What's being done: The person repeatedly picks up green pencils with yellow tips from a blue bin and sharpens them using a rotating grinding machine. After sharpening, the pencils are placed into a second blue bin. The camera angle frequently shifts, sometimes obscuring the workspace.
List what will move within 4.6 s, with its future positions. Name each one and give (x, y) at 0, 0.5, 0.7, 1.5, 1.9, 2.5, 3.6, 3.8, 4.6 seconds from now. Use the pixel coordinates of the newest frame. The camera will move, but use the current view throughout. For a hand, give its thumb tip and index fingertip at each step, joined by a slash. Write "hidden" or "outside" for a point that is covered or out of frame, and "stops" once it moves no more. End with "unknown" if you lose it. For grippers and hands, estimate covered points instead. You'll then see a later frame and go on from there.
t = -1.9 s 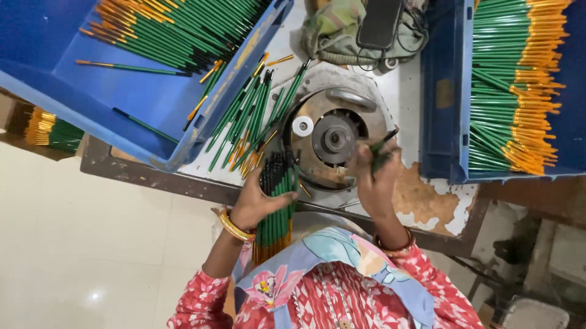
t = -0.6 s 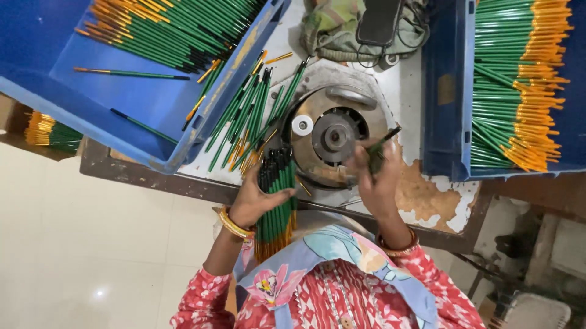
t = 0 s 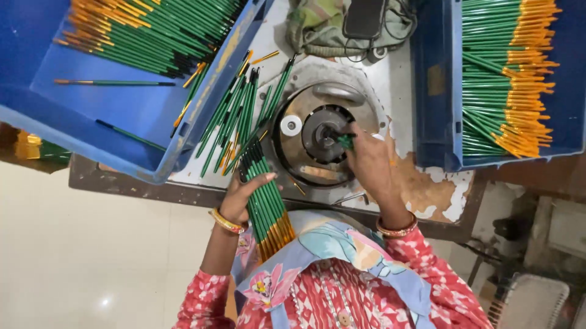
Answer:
small bunch of green brushes with yellow tips: (346, 141) (339, 137) (355, 147) (342, 136) (327, 141) (305, 187) (346, 137) (343, 137) (348, 140)
left hand: (269, 178)/(264, 166) (273, 181)/(261, 154) (281, 186)/(268, 157) (263, 178)/(257, 167) (270, 188)/(262, 170) (286, 196)/(281, 174) (267, 174)/(263, 165) (274, 180)/(268, 166) (272, 174)/(268, 162)
right hand: (350, 150)/(355, 126) (341, 143)/(346, 123) (344, 151)/(346, 133) (342, 145)/(344, 125) (335, 148)/(334, 129) (306, 190)/(308, 171) (344, 145)/(346, 128) (341, 143)/(346, 127) (353, 152)/(350, 132)

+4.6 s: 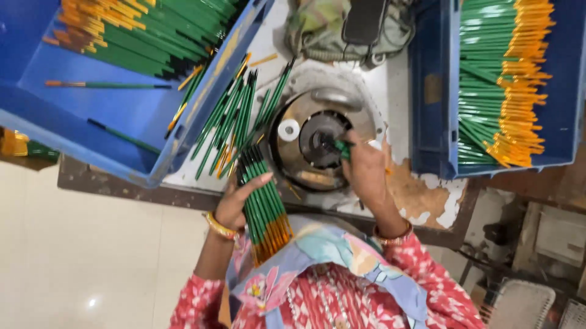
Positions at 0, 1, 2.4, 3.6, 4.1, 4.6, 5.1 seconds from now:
large bundle of green brushes with yellow tips: (264, 203) (270, 201) (258, 200) (261, 197) (255, 200) (276, 194) (256, 196)
small bunch of green brushes with yellow tips: (342, 147) (370, 171) (348, 150) (373, 156) (336, 147) (311, 189) (342, 148)
left hand: (265, 180)/(262, 167) (287, 187)/(271, 154) (266, 179)/(267, 171) (272, 180)/(266, 169) (262, 180)/(258, 170) (290, 207)/(285, 176) (264, 181)/(260, 172)
right hand: (347, 158)/(344, 139) (355, 170)/(358, 158) (354, 160)/(359, 145) (351, 162)/(360, 145) (335, 152)/(339, 133) (313, 193)/(317, 174) (343, 160)/(347, 132)

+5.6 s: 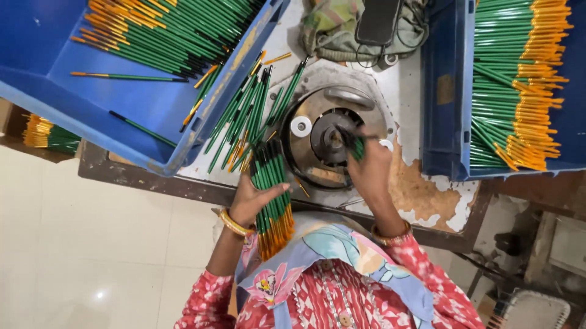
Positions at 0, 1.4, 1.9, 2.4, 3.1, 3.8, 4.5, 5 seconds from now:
large bundle of green brushes with yellow tips: (272, 199) (237, 186) (236, 178) (235, 172) (257, 195) (262, 196) (271, 193) (266, 196)
small bunch of green brushes with yellow tips: (354, 144) (363, 163) (496, 132) hidden hidden hidden hidden hidden
small bunch of green brushes with yellow tips: hidden hidden hidden hidden (395, 143) (350, 140) (371, 143) (349, 139)
left hand: (285, 187)/(278, 168) (246, 181)/(241, 163) unknown
right hand: (347, 155)/(350, 136) (365, 166)/(376, 142) (470, 138)/(492, 105) (466, 161)/(480, 126) (410, 149)/(407, 148) (343, 139)/(349, 138) (369, 153)/(372, 145) (347, 142)/(351, 133)

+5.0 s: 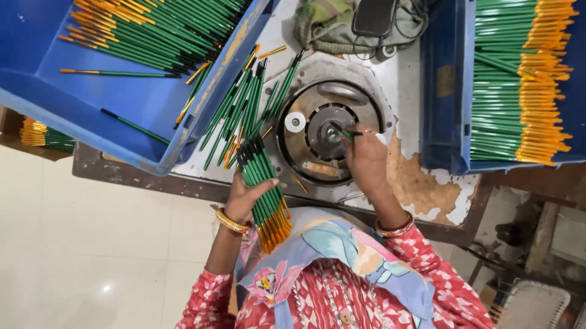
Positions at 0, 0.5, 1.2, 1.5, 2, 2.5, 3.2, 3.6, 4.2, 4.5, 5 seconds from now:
large bundle of green brushes with yellow tips: (264, 193) (271, 195) (262, 195) (274, 201) (255, 195) (260, 194) (264, 182) (260, 192) (267, 189) (277, 196) (261, 191)
small bunch of green brushes with yellow tips: (347, 134) (377, 169) (342, 135) (317, 172) (341, 139) (341, 135) (409, 145) (350, 143) (354, 134) (346, 174) (352, 140)
left hand: (273, 182)/(271, 172) (290, 185)/(280, 166) (275, 189)/(271, 181) (293, 201)/(287, 173) (268, 179)/(263, 168) (274, 187)/(268, 172) (279, 175)/(272, 161) (269, 175)/(263, 163) (280, 187)/(275, 173) (297, 194)/(288, 171) (275, 181)/(266, 171)
right hand: (345, 137)/(349, 128) (358, 174)/(357, 165) (342, 142)/(344, 127) (317, 176)/(328, 167) (346, 149)/(347, 131) (340, 144)/(342, 124) (380, 152)/(389, 150) (351, 147)/(351, 130) (347, 145)/(347, 130) (342, 173)/(347, 162) (351, 147)/(352, 131)

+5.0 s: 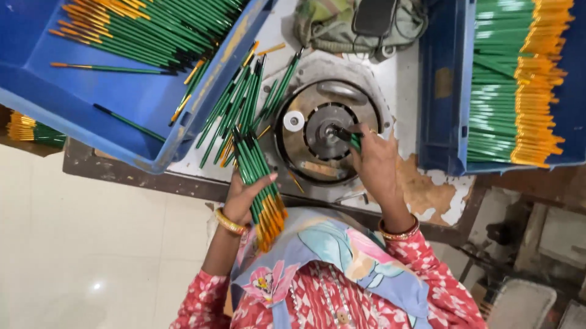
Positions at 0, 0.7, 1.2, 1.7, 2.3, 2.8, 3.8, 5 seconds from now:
large bundle of green brushes with yellow tips: (259, 189) (269, 200) (263, 188) (260, 189) (273, 198) (289, 197) (261, 190) (262, 190)
small bunch of green brushes with yellow tips: (353, 140) (374, 161) (352, 139) (346, 139) (375, 148) (331, 196) (347, 141) (346, 140)
left hand: (273, 180)/(265, 169) (283, 197)/(278, 179) (273, 181)/(270, 170) (271, 183)/(268, 177) (293, 197)/(288, 182) (301, 210)/(298, 189) (272, 181)/(268, 171) (271, 178)/(268, 164)
right hand: (351, 147)/(353, 131) (340, 157)/(343, 140) (355, 152)/(359, 130) (344, 149)/(352, 126) (362, 144)/(364, 132) (337, 202)/(338, 187) (344, 146)/(347, 130) (345, 145)/(350, 131)

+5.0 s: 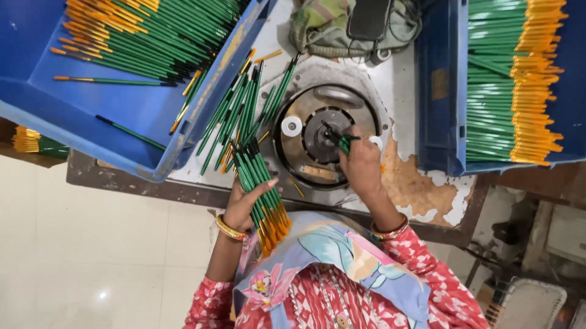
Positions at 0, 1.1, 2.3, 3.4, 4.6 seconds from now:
left hand: (270, 182)/(267, 169) (270, 179)/(268, 169) (272, 180)/(268, 171) (266, 184)/(264, 172) (277, 187)/(275, 177)
right hand: (343, 147)/(347, 133) (344, 150)/(346, 134) (344, 154)/(346, 132) (342, 158)/(343, 131) (353, 153)/(357, 132)

